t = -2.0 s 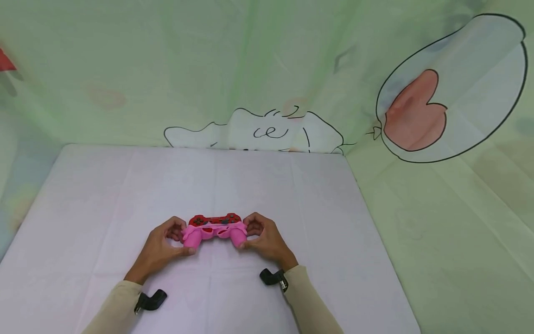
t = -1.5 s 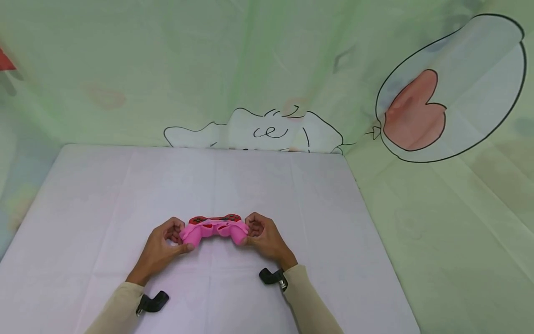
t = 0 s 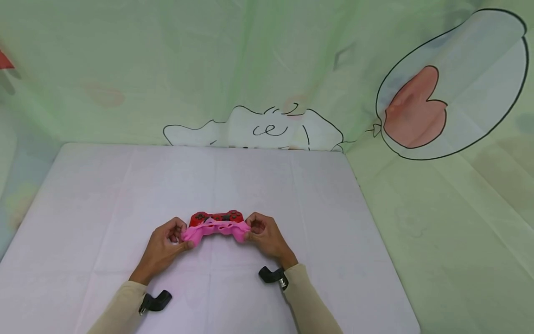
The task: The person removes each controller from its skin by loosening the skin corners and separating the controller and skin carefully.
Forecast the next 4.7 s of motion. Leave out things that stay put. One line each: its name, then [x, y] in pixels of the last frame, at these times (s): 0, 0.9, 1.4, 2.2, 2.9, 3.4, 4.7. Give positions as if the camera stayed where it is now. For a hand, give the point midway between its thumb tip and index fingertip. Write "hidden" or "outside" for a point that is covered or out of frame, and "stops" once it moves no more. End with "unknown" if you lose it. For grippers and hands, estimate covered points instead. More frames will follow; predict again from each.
red game controller: [216, 219] [215, 215] [214, 217] [214, 216] [214, 215] [213, 212] [216, 207]

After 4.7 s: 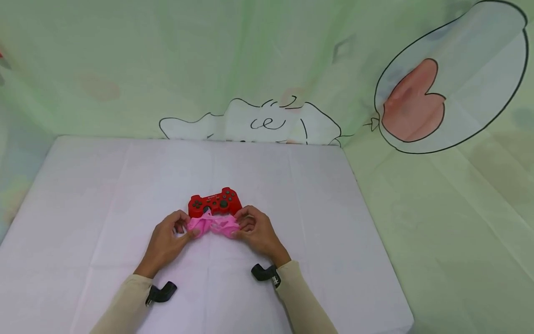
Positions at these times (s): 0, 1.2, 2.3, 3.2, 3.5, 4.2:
pink silicone controller skin: [214, 225] [206, 216] [206, 221] [201, 242] [200, 241] [197, 241]
left hand: [208, 227] [215, 206] [214, 214] [206, 231] [204, 235] [196, 245]
right hand: [246, 225] [220, 203] [219, 214] [207, 229] [210, 223] [209, 220]

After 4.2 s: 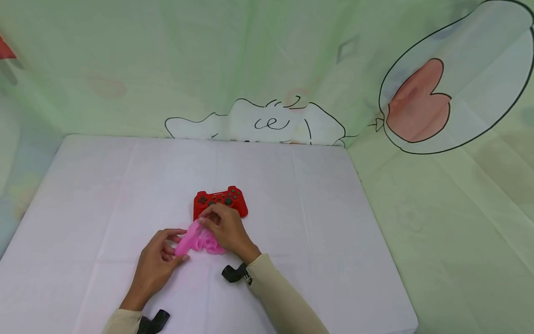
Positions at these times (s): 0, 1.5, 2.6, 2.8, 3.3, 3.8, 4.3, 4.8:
pink silicone controller skin: [200, 239] [207, 238] [215, 240] [215, 241] [212, 246] [213, 260] [222, 258] [221, 240]
left hand: [200, 243] [218, 225] [228, 225] [228, 226] [219, 225] [213, 249] [228, 271] [212, 244]
right hand: [213, 219] [233, 237] [240, 241] [241, 237] [245, 233] [241, 244] [249, 238] [250, 233]

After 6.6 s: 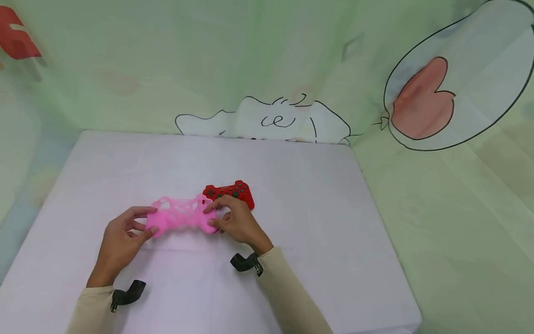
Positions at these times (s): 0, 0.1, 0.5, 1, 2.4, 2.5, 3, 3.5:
red game controller: [229, 193] [229, 193] [229, 193] [229, 193] [228, 194] [228, 195] [237, 196] [256, 193]
pink silicone controller skin: [181, 215] [173, 211] [151, 198] [143, 199] stops
left hand: [171, 219] [164, 214] [143, 199] [136, 196] [227, 195] [229, 196] [236, 196] [256, 191]
right hand: [219, 219] [212, 214] [190, 200] [178, 201] [249, 193] [250, 194] [261, 197] [280, 195]

